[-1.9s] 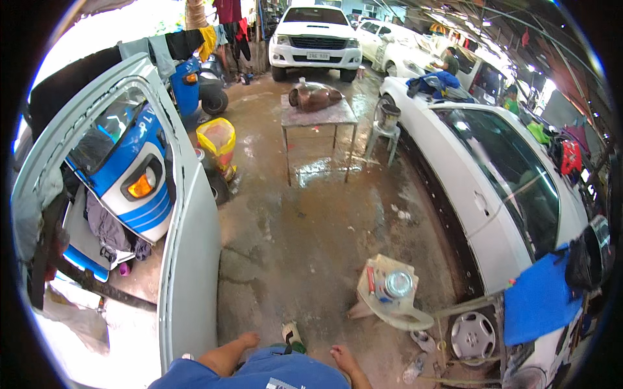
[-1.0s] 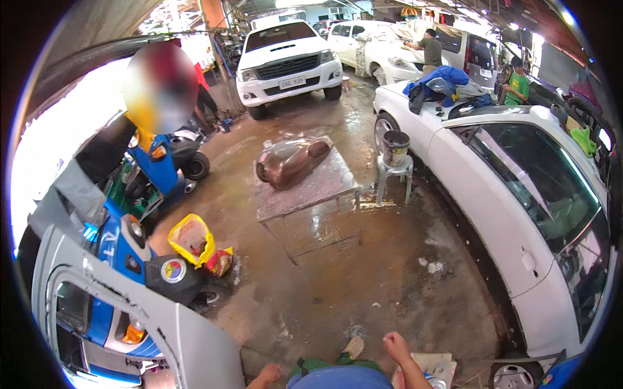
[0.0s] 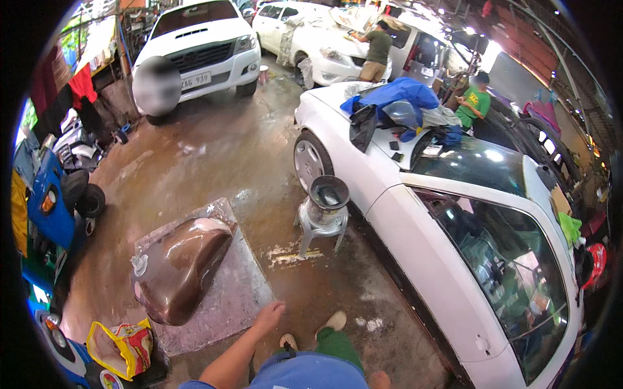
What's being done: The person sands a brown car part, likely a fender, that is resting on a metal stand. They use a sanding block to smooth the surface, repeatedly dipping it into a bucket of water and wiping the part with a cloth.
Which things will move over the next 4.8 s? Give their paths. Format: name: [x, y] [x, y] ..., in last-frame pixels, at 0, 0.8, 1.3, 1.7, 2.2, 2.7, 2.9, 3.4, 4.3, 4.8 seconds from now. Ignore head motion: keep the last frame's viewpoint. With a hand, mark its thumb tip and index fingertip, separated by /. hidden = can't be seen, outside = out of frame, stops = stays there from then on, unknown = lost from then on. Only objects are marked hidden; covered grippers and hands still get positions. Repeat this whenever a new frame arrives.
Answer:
black sandpaper-wrapped sanding block: hidden [322, 206] [331, 206] [330, 191] [307, 171] [309, 173] [310, 175] [315, 172] [311, 184] [319, 214]
left hand: [282, 307]/[284, 306] [296, 273]/[293, 276] [312, 248]/[310, 252] [324, 194]/[314, 185] [308, 176]/[299, 172] [302, 178]/[301, 178] [300, 183]/[301, 182] [304, 183]/[306, 182] [310, 185]/[303, 188] [237, 233]/[221, 232]
right hand: [374, 372]/[373, 372] [319, 216]/[326, 202] [331, 210]/[335, 206] [335, 194]/[331, 189] [319, 173]/[320, 167] [315, 178]/[315, 164] [320, 177]/[318, 164] [321, 180]/[318, 163] [317, 189]/[313, 171] [319, 213]/[320, 214]

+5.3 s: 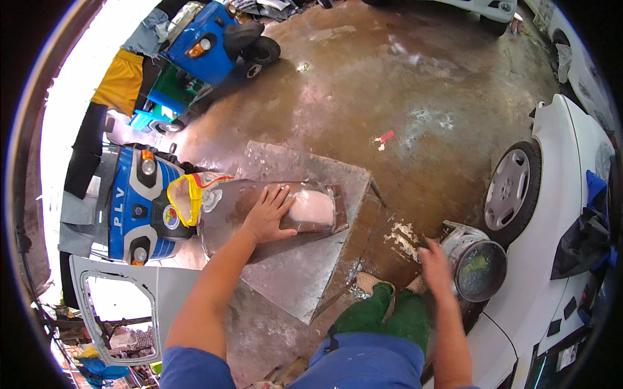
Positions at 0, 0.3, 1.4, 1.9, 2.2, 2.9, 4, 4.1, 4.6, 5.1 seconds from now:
black sandpaper-wrapped sanding block: [425, 246] [327, 202] [320, 200] [322, 197] [323, 195] [323, 199] [310, 222] [326, 221] [340, 227] [367, 237]
right hand: [422, 250]/[427, 240] [324, 211]/[331, 198] [318, 208]/[323, 197] [318, 205]/[323, 193] [318, 207]/[324, 194] [319, 205]/[326, 193] [309, 233]/[310, 216] [324, 230]/[326, 216] [346, 217]/[341, 208] [382, 228]/[371, 215]

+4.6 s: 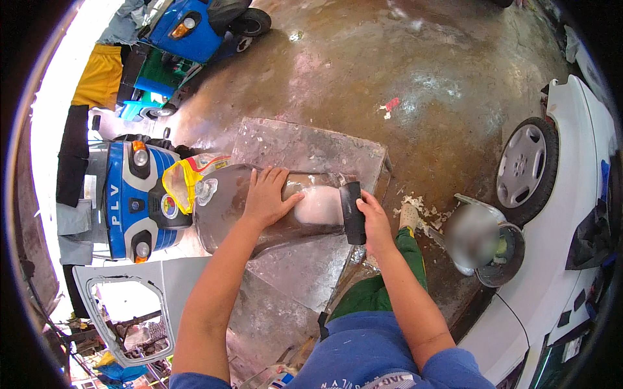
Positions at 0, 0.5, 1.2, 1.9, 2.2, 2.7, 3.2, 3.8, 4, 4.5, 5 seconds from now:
brown motorcycle fuel tank: [270, 208] [270, 208] [270, 208] [266, 209] [271, 214] [263, 214] [270, 205] [282, 234] stops
black sandpaper-wrapped sanding block: [352, 213] [385, 227] [465, 243] [488, 252] [503, 251] [359, 238] [361, 229] [374, 261] [371, 264] [360, 256] [353, 269]
left hand: [299, 194]/[285, 171] [375, 230]/[377, 226] [455, 252]/[454, 243] [295, 182]/[283, 177] [307, 197]/[297, 185] [205, 187]/[199, 183] [189, 185]/[203, 184] [235, 216]/[216, 198] [303, 254]/[305, 222] [312, 266]/[325, 228] [310, 273]/[326, 234]
right hand: [359, 201]/[352, 191] [402, 216]/[390, 201] [467, 242]/[467, 232] [484, 254]/[489, 253] [503, 241]/[502, 239] [359, 222]/[356, 222] [367, 216]/[368, 212] [382, 251]/[382, 246] [375, 253]/[374, 250] [360, 254]/[369, 253] [354, 265]/[361, 267]

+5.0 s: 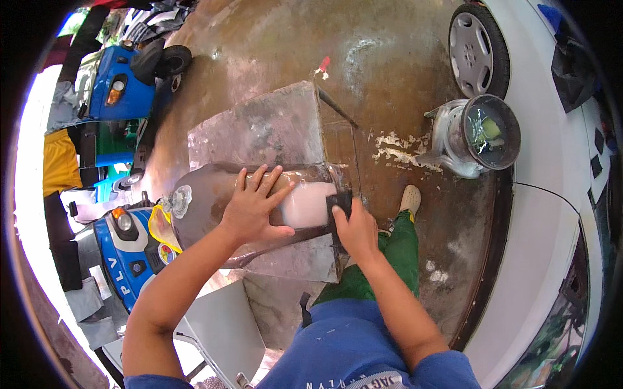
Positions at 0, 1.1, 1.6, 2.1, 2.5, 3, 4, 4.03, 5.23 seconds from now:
black sandpaper-wrapped sanding block: [340, 212] [341, 187] [338, 204] [334, 206] [335, 192] [339, 191] [335, 179] [335, 185] [302, 203]
left hand: [292, 234]/[290, 184] [291, 229]/[289, 180] [290, 229]/[288, 179] [292, 229]/[289, 180] [291, 227]/[288, 179] [291, 225]/[288, 177] [292, 223]/[289, 175] [292, 224]/[288, 175] [295, 225]/[277, 164]
right hand: [337, 206]/[349, 208] [338, 184]/[349, 187] [334, 203]/[345, 204] [329, 205]/[339, 200] [331, 192]/[342, 192] [335, 194]/[347, 193] [330, 183]/[342, 183] [328, 191]/[341, 190] [299, 207]/[312, 202]

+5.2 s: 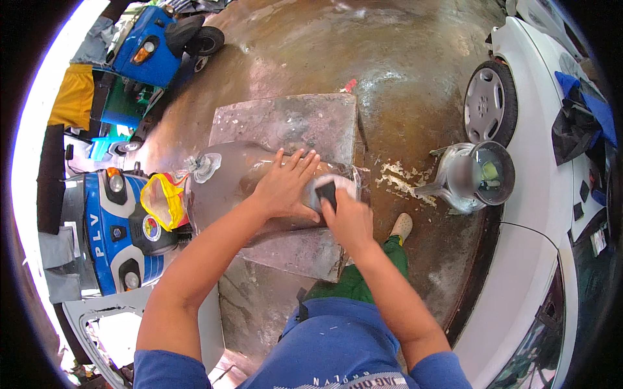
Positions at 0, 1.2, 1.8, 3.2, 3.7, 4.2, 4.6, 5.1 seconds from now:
black sandpaper-wrapped sanding block: [328, 196] [372, 189] [484, 171] [336, 190] [347, 187] [349, 187] [351, 195] [332, 186]
left hand: [314, 217]/[313, 157] [317, 217]/[323, 165] [311, 225]/[312, 173] [316, 214]/[323, 166] stops
right hand: [325, 200]/[337, 198] [371, 180]/[382, 182] [481, 166]/[486, 169] [332, 199]/[340, 187] [339, 188]/[346, 179] [343, 190]/[348, 181] [344, 191]/[350, 181] [330, 194]/[335, 181]

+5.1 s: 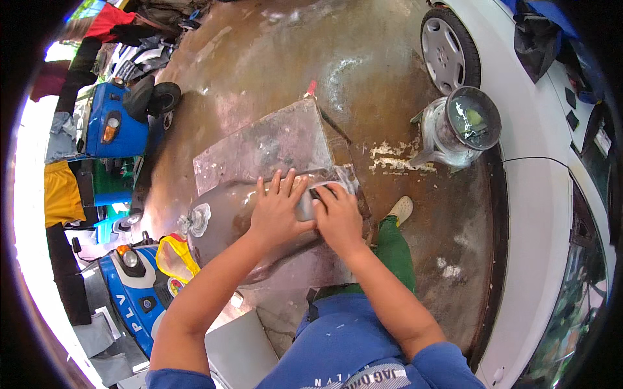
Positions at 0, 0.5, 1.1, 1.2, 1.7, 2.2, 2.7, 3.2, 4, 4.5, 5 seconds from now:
black sandpaper-wrapped sanding block: [320, 194] [343, 195] [337, 187] [339, 203] [339, 205] [335, 188] [342, 210] [336, 221] [330, 218] [328, 182] [319, 217]
right hand: [321, 203]/[323, 189] [335, 198]/[337, 186] [331, 198]/[333, 185] [339, 209]/[341, 197] [338, 210]/[340, 198] [334, 196]/[342, 186] [339, 212]/[344, 203] [333, 221]/[338, 208] [322, 226]/[324, 210] [320, 197]/[323, 182] [313, 221]/[315, 206]

